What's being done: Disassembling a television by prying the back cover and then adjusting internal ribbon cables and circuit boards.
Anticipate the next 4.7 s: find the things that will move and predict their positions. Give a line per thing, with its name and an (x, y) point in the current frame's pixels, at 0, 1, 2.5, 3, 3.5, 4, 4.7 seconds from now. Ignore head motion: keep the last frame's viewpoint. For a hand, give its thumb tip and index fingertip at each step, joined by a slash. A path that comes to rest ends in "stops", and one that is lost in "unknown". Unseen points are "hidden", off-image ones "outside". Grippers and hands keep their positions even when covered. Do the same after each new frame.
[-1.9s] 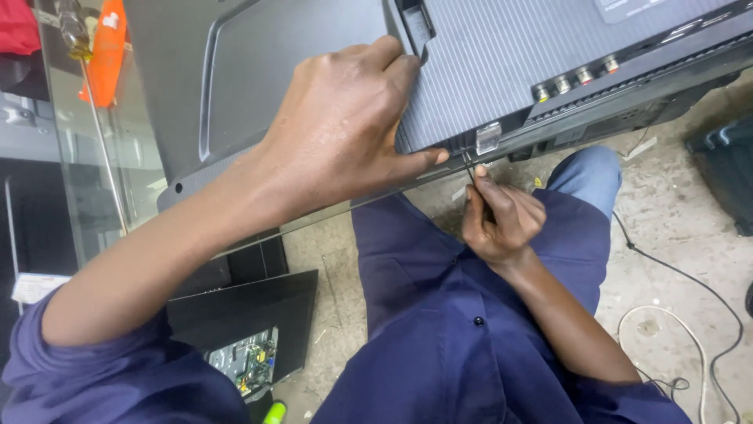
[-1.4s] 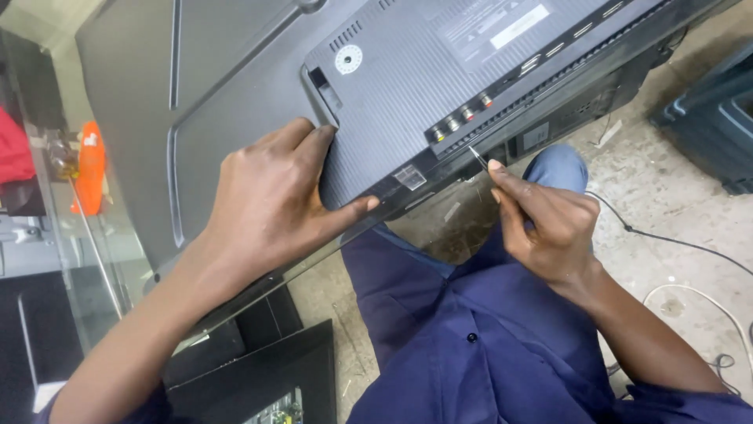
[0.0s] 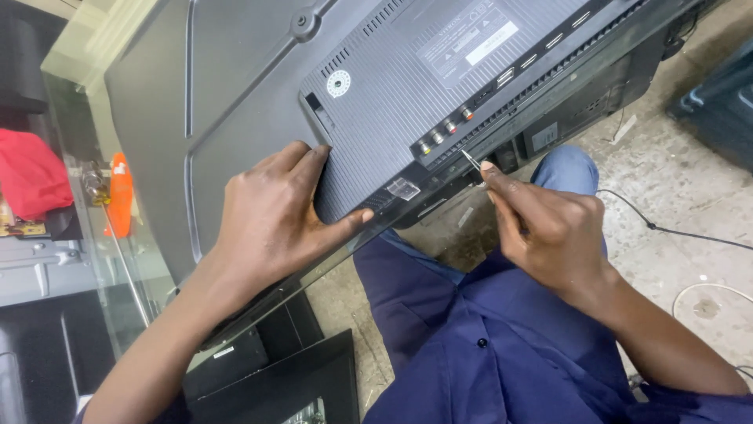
black metal tweezers: (476, 166) (474, 168) (568, 92) (564, 92) (565, 90) (576, 92) (577, 88)
long black TV back cover with ports and mainboard: (453, 88) (462, 71) (460, 61) (469, 52) (464, 48) (509, 13) (457, 39)
left hand: (371, 216)/(325, 157) (370, 215)/(323, 160) (368, 215)/(322, 161) (366, 216)/(326, 150) (389, 218)/(320, 117) (521, 123)/outside outside
right hand: (497, 191)/(486, 166) (475, 188)/(482, 168) (583, 119)/(572, 101) (578, 123)/(576, 94) (579, 125)/(580, 93) (587, 128)/(586, 94) (601, 119)/(586, 92)

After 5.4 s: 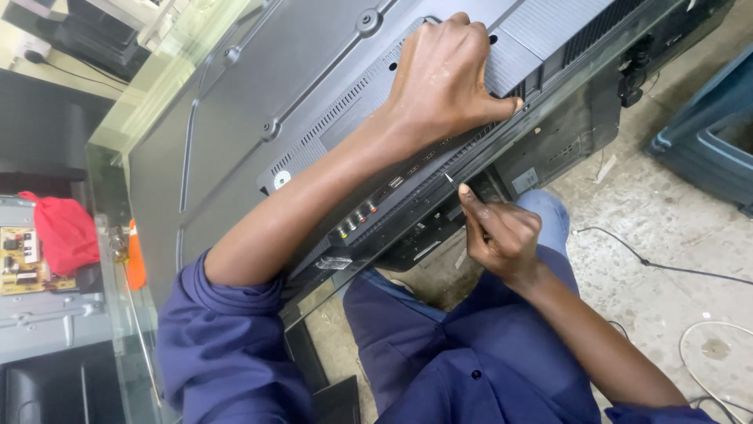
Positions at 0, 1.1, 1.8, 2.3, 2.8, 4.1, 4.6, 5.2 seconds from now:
black metal tweezers: (459, 190) (531, 132) (525, 126) (528, 133) (525, 124) (559, 133) (609, 73) (600, 65)
long black TV back cover with ports and mainboard: (371, 153) (377, 156) (370, 155) (378, 152) (372, 155) (392, 136) (398, 130) (395, 131)
left hand: (513, 102)/(462, 77) (513, 103)/(455, 73) (511, 103)/(455, 72) (515, 100)/(457, 72) (511, 99)/(454, 72) (574, 61)/outside (595, 36)/outside (598, 35)/(537, 10)
right hand: (469, 199)/(463, 189) (548, 154)/(539, 138) (565, 149)/(537, 124) (541, 155)/(534, 135) (567, 146)/(532, 124) (566, 158)/(568, 131) (621, 94)/(614, 78) (630, 84)/(603, 72)

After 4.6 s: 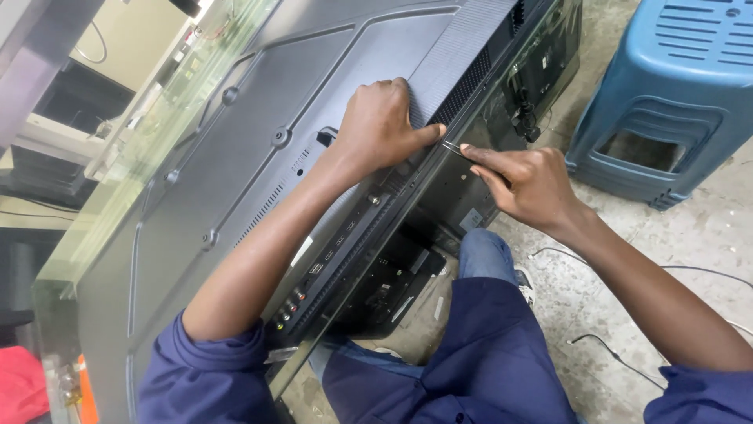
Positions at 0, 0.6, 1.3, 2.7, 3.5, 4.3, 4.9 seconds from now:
black metal tweezers: (460, 152) (455, 146) (469, 157) (514, 91) (508, 88) (491, 96) (487, 123)
long black TV back cover with ports and mainboard: (315, 224) (313, 225) (311, 225) (315, 225) (315, 226) (302, 237) (288, 248)
left hand: (441, 130)/(400, 109) (445, 127)/(396, 119) (446, 125)/(396, 116) (438, 127)/(398, 115) (436, 127)/(398, 114) (426, 141)/(386, 129) (414, 151)/(376, 131)
right hand: (474, 165)/(465, 155) (480, 155)/(459, 150) (470, 166)/(468, 148) (519, 104)/(510, 93) (517, 105)/(508, 102) (513, 106)/(512, 110) (486, 135)/(483, 121)

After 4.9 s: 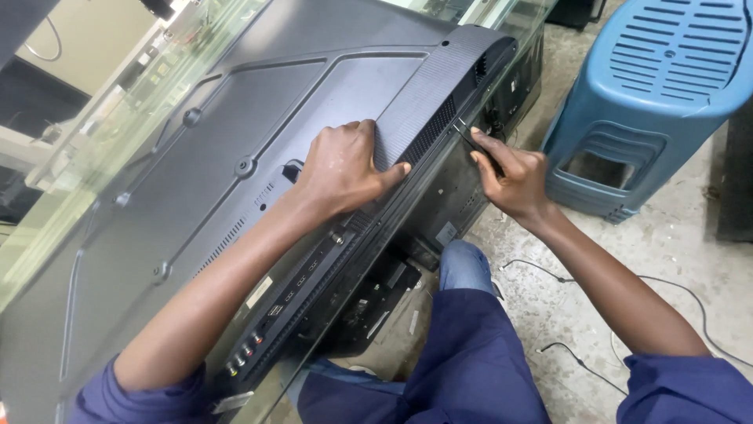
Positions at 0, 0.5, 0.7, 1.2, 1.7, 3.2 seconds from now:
black metal tweezers: (473, 141) (528, 87) (532, 72) (531, 73) (521, 63) (515, 68)
long black TV back cover with ports and mainboard: (278, 265) (296, 257) (288, 256) stops
left hand: (409, 166)/(367, 146) (445, 136)/(396, 93) (480, 86)/(430, 63) (478, 75)/(433, 74) (477, 72)/(436, 81) (476, 79)/(436, 72)
right hand: (472, 153)/(470, 139) (530, 92)/(530, 83) (536, 76)/(531, 71) (536, 75)/(531, 71) (561, 68)/(549, 79) (537, 77)/(533, 83)

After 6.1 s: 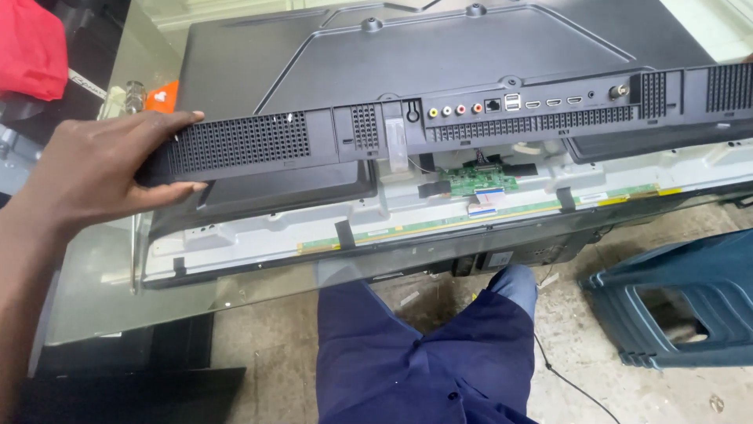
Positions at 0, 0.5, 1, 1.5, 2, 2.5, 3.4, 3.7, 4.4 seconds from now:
black metal tweezers: hidden hidden outside outside (503, 62) (503, 30) (499, 52) stops
long black TV back cover with ports and mainboard: (471, 115) (458, 61) (442, 50) (429, 65) (409, 49) (409, 49) (428, 62) stops
left hand: (196, 189)/(194, 115) (194, 108)/(199, 61) (219, 37)/(207, 60) (238, 54)/(223, 80) (321, 46)/(311, 31) (492, 75)/(473, 90) (447, 80)/(421, 24) (438, 68)/(409, 20) (439, 106)/(415, 22)

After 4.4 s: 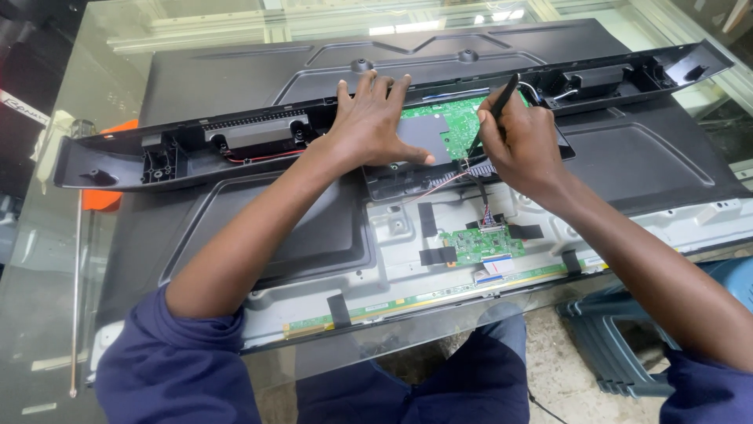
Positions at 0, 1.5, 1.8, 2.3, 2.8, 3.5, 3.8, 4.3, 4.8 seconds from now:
black metal tweezers: (494, 112) (477, 105) (458, 101) (570, 102) (514, 198) hidden hidden hidden hidden
long black TV back cover with ports and mainboard: (424, 125) (420, 127) (419, 129) (424, 127) (442, 140) stops
thin red and white wire: (441, 185) (444, 186) (443, 184) (438, 229) stops
left hand: (435, 163)/(408, 74) (433, 172)/(413, 76) (433, 173)/(413, 78) (438, 163)/(414, 82) (439, 153)/(450, 125) (481, 226)/(509, 224) (477, 229)/(504, 223) (500, 221)/(491, 220) (501, 216)/(485, 221)
right hand: (483, 111)/(484, 117) (472, 116)/(467, 113) (457, 117)/(454, 121) (567, 99)/(554, 133) (504, 210)/(503, 206) (539, 259)/(532, 242) (530, 262)/(524, 250) (532, 254)/(521, 245) (530, 254)/(521, 244)

